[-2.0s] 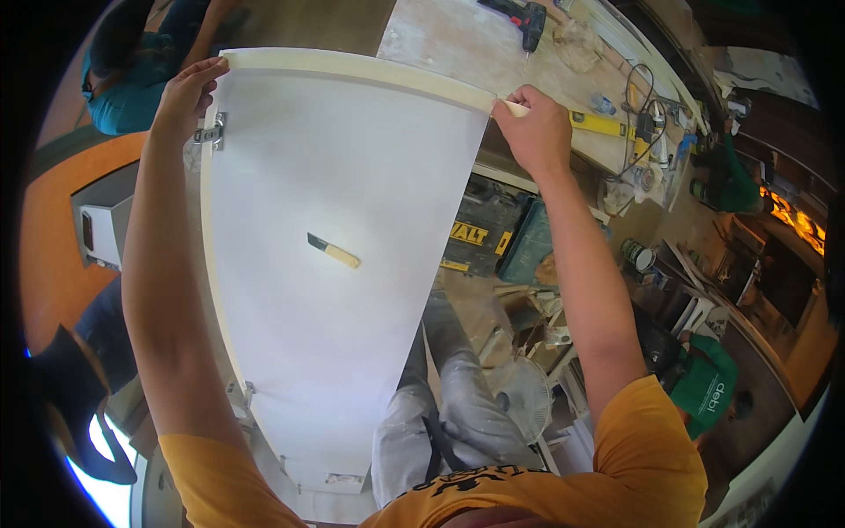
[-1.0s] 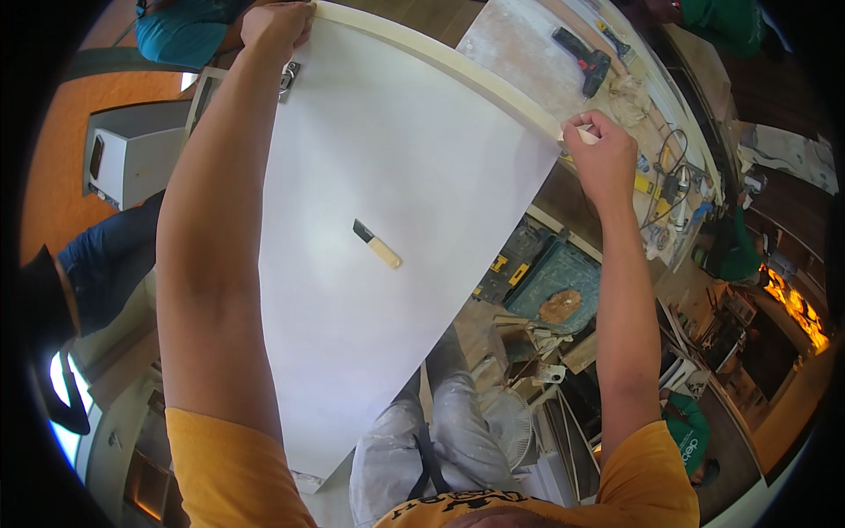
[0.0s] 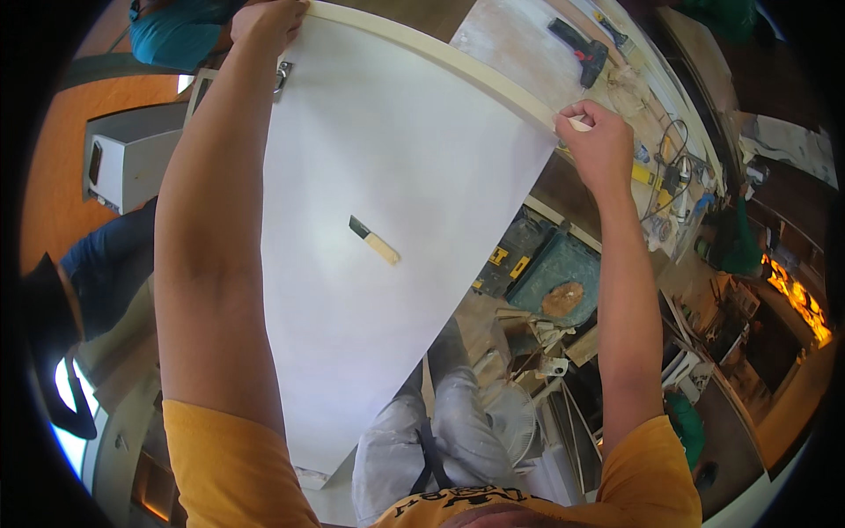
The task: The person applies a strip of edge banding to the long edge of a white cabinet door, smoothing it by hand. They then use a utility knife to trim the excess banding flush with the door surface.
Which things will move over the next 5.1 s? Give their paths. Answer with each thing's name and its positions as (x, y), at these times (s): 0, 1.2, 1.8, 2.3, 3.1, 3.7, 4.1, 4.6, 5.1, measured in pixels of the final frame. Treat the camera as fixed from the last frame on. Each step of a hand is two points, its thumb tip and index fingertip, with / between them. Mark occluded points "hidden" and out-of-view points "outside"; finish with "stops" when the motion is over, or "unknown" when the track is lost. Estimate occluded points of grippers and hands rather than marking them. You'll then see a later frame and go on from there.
left hand: (302, 4)/(292, 11) (301, 2)/(291, 8) (300, 2)/(289, 7) (298, 1)/(292, 7) outside/(290, 4) (297, 2)/(292, 5) (297, 2)/(290, 7) (342, 27)/(308, 7) (351, 29)/(328, 3)

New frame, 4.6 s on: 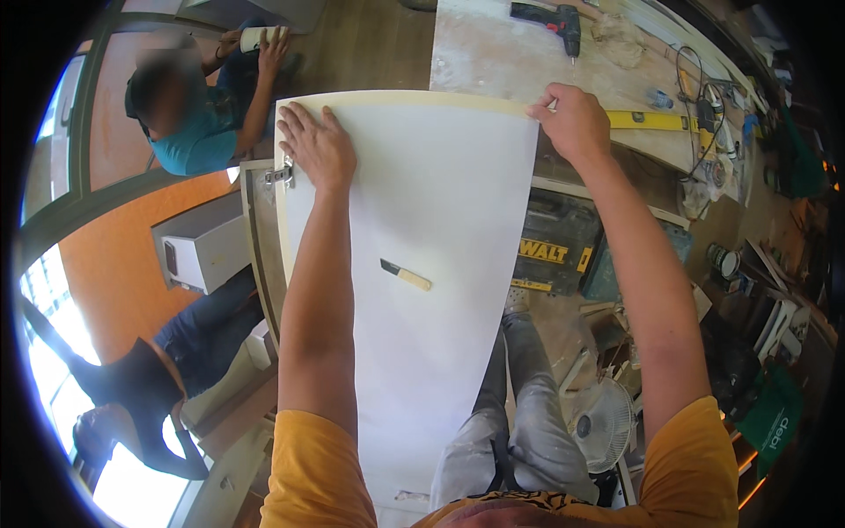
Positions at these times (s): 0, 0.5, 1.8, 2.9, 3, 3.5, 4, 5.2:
left hand: (319, 108)/(286, 102) (326, 107)/(300, 92) unknown

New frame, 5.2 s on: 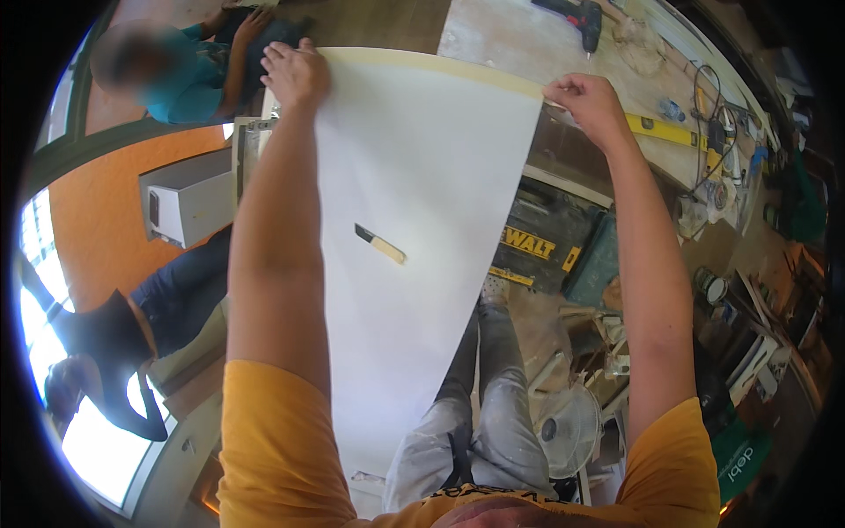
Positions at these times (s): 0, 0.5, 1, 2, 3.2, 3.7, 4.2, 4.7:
utility knife with cream handle: (380, 243) (380, 243) (380, 243) (530, 102) (529, 106) (513, 103) (338, 297) (330, 315)
roll of cream tape: (561, 110) (551, 108) (557, 101) (560, 107) (556, 95) (621, 135) (604, 139) (540, 214)
strip of cream edge tape: (416, 59) (409, 62) (495, 72) (408, 65) stops
left hand: (302, 39)/(266, 44) (505, 110)/(489, 65) (390, 250)/(364, 261) (520, 113)/(513, 93) (528, 115)/(518, 105) (510, 121)/(496, 105) (339, 308)/(339, 306) (389, 395)/(383, 387)
right hand: (543, 92)/(547, 93) (536, 91)/(543, 89) (546, 88)/(539, 77) (553, 87)/(557, 88) (551, 83)/(551, 85) (612, 107)/(612, 92) (596, 145)/(575, 103) (567, 237)/(566, 222)

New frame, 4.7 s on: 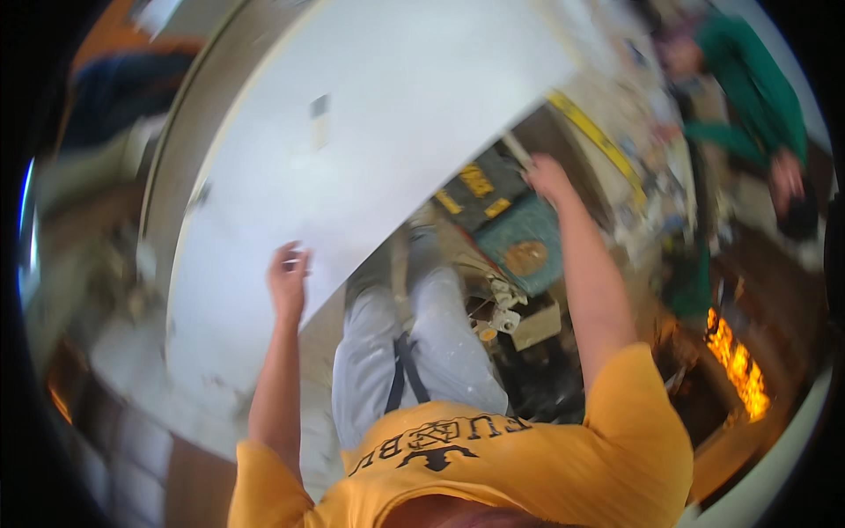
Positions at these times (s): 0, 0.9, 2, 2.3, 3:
roll of cream tape: (519, 152) (335, 396) (373, 303) (362, 291) (381, 249)
left hand: (315, 245)/(306, 237) (348, 413)/(344, 402) (384, 295)/(374, 273) (368, 289)/(357, 265) (391, 236)/(386, 223)
right hand: (532, 177)/(533, 169) (344, 403)/(319, 372) (586, 111)/(584, 114) (574, 106)/(571, 107) (586, 64)/(589, 68)

